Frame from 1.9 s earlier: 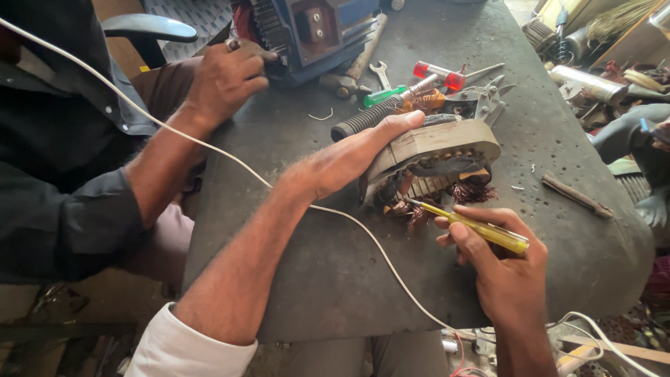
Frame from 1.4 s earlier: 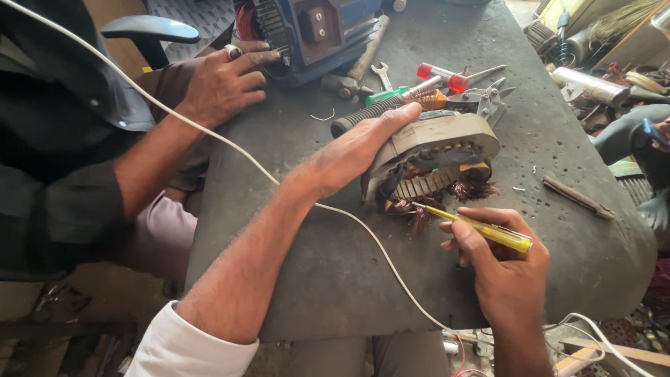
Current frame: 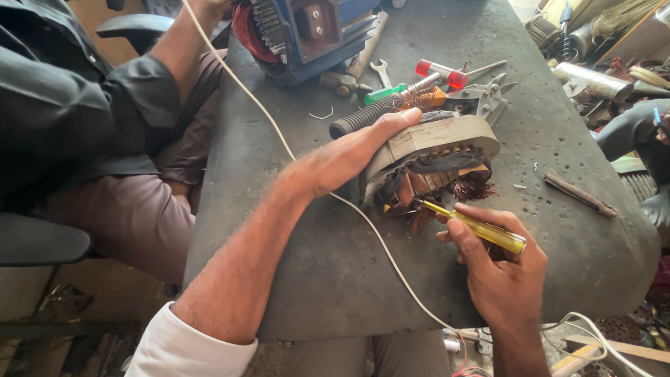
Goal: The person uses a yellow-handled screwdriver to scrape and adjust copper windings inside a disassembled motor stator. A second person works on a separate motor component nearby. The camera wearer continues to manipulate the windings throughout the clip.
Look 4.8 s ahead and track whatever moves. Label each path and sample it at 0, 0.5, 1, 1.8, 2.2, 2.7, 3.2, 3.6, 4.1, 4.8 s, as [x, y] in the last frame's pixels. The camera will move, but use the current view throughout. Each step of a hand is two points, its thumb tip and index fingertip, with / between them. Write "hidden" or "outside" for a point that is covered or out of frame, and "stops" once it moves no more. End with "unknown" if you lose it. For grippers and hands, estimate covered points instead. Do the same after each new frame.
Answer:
yellow-handled screwdriver: [478, 227] [502, 224] [481, 233] [490, 223] [487, 224] [494, 228] [480, 227] [485, 224] [492, 225] [479, 225]
left hand: [407, 113]/[429, 166] [404, 113]/[423, 143] [410, 118]/[426, 178] [409, 120]/[430, 155] [409, 124]/[432, 170] [410, 121]/[430, 156] [418, 133]/[435, 164] [413, 120]/[434, 171] [412, 119]/[434, 151] [404, 104]/[427, 127]
right hand: [457, 226]/[463, 209] [486, 228]/[493, 210] [460, 227]/[467, 214] [476, 219]/[479, 209] [474, 223]/[478, 205] [478, 222]/[484, 211] [465, 222]/[467, 210] [469, 224]/[475, 208] [478, 222]/[483, 207] [463, 222]/[468, 209]

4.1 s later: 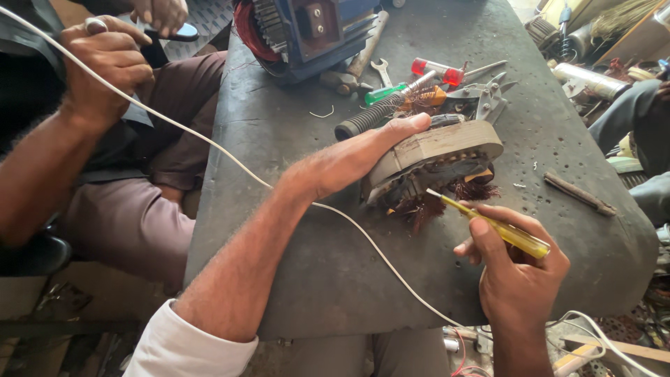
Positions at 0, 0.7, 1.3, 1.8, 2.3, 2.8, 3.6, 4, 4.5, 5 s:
yellow-handled screwdriver: [494, 224] [482, 224] [482, 224] [483, 224] [484, 225] [488, 230] [487, 231] [487, 231] [485, 225] [481, 220]
grey motor stator with copper windings: [433, 168] [431, 157] [429, 156] [429, 155] [432, 157] stops
left hand: [415, 117]/[436, 150] [406, 103]/[429, 126] [407, 101]/[428, 138] [406, 99]/[425, 137] [404, 106]/[420, 119] [410, 111]/[429, 126] [412, 101]/[439, 140] [413, 100]/[440, 115] [412, 105]/[433, 120] [409, 110]/[432, 147]
right hand: [480, 221]/[486, 206] [465, 221]/[470, 208] [465, 222]/[470, 208] [466, 221]/[471, 208] [467, 222]/[471, 209] [470, 227]/[474, 214] [471, 228]/[475, 216] [469, 228]/[472, 213] [473, 223]/[476, 209] [463, 220]/[468, 206]

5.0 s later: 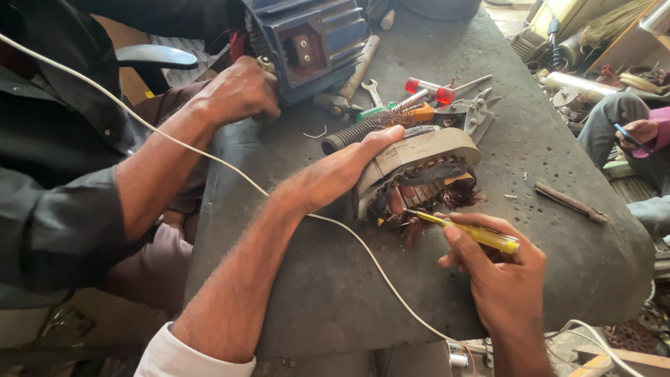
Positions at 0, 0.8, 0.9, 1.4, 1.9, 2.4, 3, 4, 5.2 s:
yellow-handled screwdriver: [468, 231] [477, 232] [478, 233] [469, 239] [469, 241] [473, 242] [485, 238] [451, 232] [464, 237]
left hand: [390, 131]/[416, 163] [387, 128]/[412, 140] [387, 125]/[415, 144] [387, 119]/[410, 112] [389, 125]/[403, 152] [388, 127]/[411, 132] [389, 128]/[390, 121] [386, 125]/[406, 145] [388, 134]/[407, 152]
right hand: [451, 232]/[455, 218] [465, 231]/[468, 217] [467, 232]/[469, 219] [459, 239]/[459, 229] [458, 239]/[458, 227] [462, 238]/[463, 229] [475, 233]/[488, 227] [451, 232]/[449, 221] [453, 233]/[457, 226]

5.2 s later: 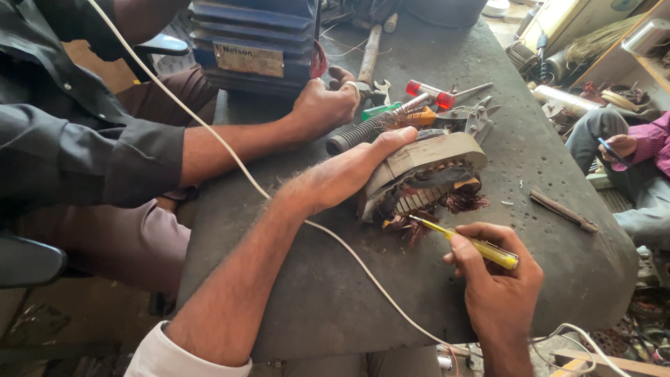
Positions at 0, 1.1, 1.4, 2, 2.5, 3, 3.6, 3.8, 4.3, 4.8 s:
yellow-handled screwdriver: [469, 242] [479, 239] [475, 245] [473, 246] [459, 258] [463, 274] [474, 257] [476, 251] [478, 254] [460, 257]
left hand: [399, 134]/[413, 154] [404, 134]/[424, 150] [409, 140]/[431, 130] [400, 129]/[416, 160] [411, 153]/[420, 171] [406, 156]/[409, 195] [403, 159]/[412, 151] [407, 166]/[415, 200] [405, 160]/[413, 201] [402, 159]/[414, 193]
right hand: [459, 238]/[462, 231] [477, 233]/[476, 226] [468, 238]/[468, 233] [466, 239]/[471, 233] [451, 253]/[450, 239] [454, 268]/[450, 258] [468, 252]/[470, 238] [472, 248]/[470, 237] [473, 247]/[472, 238] [454, 250]/[450, 244]

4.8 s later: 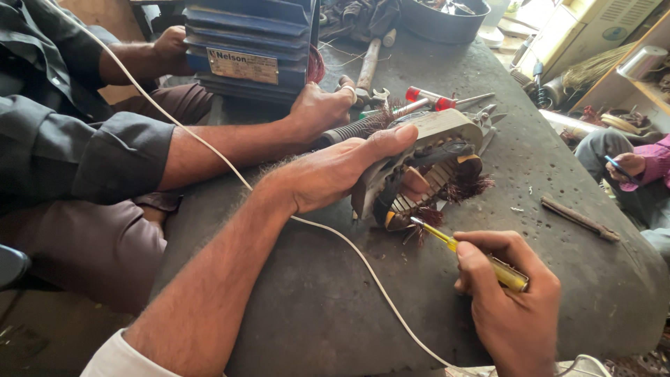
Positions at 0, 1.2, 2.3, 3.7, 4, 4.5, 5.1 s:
yellow-handled screwdriver: [474, 256] [471, 248] [480, 206] [413, 204] [407, 207] [431, 234] [429, 229]
left hand: [406, 132]/[419, 183] [407, 134]/[429, 167] [407, 141]/[426, 166] [416, 137]/[430, 154] [421, 141]/[420, 180] [421, 144]/[416, 186] [426, 142]/[411, 184]
right hand: [467, 247]/[461, 241] [462, 239]/[459, 229] [455, 214]/[468, 199] [422, 202]/[420, 165] [422, 196]/[424, 172] [411, 219]/[420, 202] [416, 224]/[411, 199]

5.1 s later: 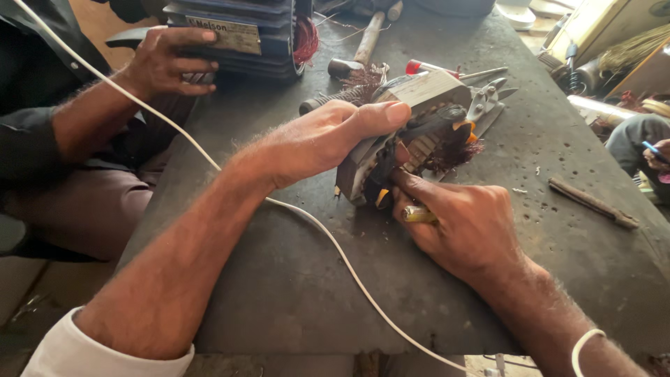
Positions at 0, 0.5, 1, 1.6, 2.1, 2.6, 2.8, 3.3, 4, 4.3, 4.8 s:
yellow-handled screwdriver: [415, 212] [413, 215] [415, 209] [431, 205] [421, 209] [422, 210] [421, 210] [539, 206] [466, 202] [467, 194] [478, 193]
left hand: [399, 107]/[396, 162] [405, 109]/[399, 159] [406, 107]/[403, 162] [378, 59]/[419, 122] [377, 61]/[417, 113] [351, 51]/[390, 104] [341, 47]/[378, 67] [397, 124]/[377, 57] [396, 129]/[410, 122] [401, 129]/[395, 86] [406, 125]/[422, 116]
right hand: [401, 206]/[397, 179] [398, 209]/[392, 183] [399, 197]/[392, 174] [408, 189]/[411, 160] [400, 202]/[401, 178] [402, 202]/[402, 179] [399, 204]/[401, 180] [543, 159]/[499, 162] [447, 167]/[469, 175] [453, 166]/[463, 177] [476, 159]/[480, 175]

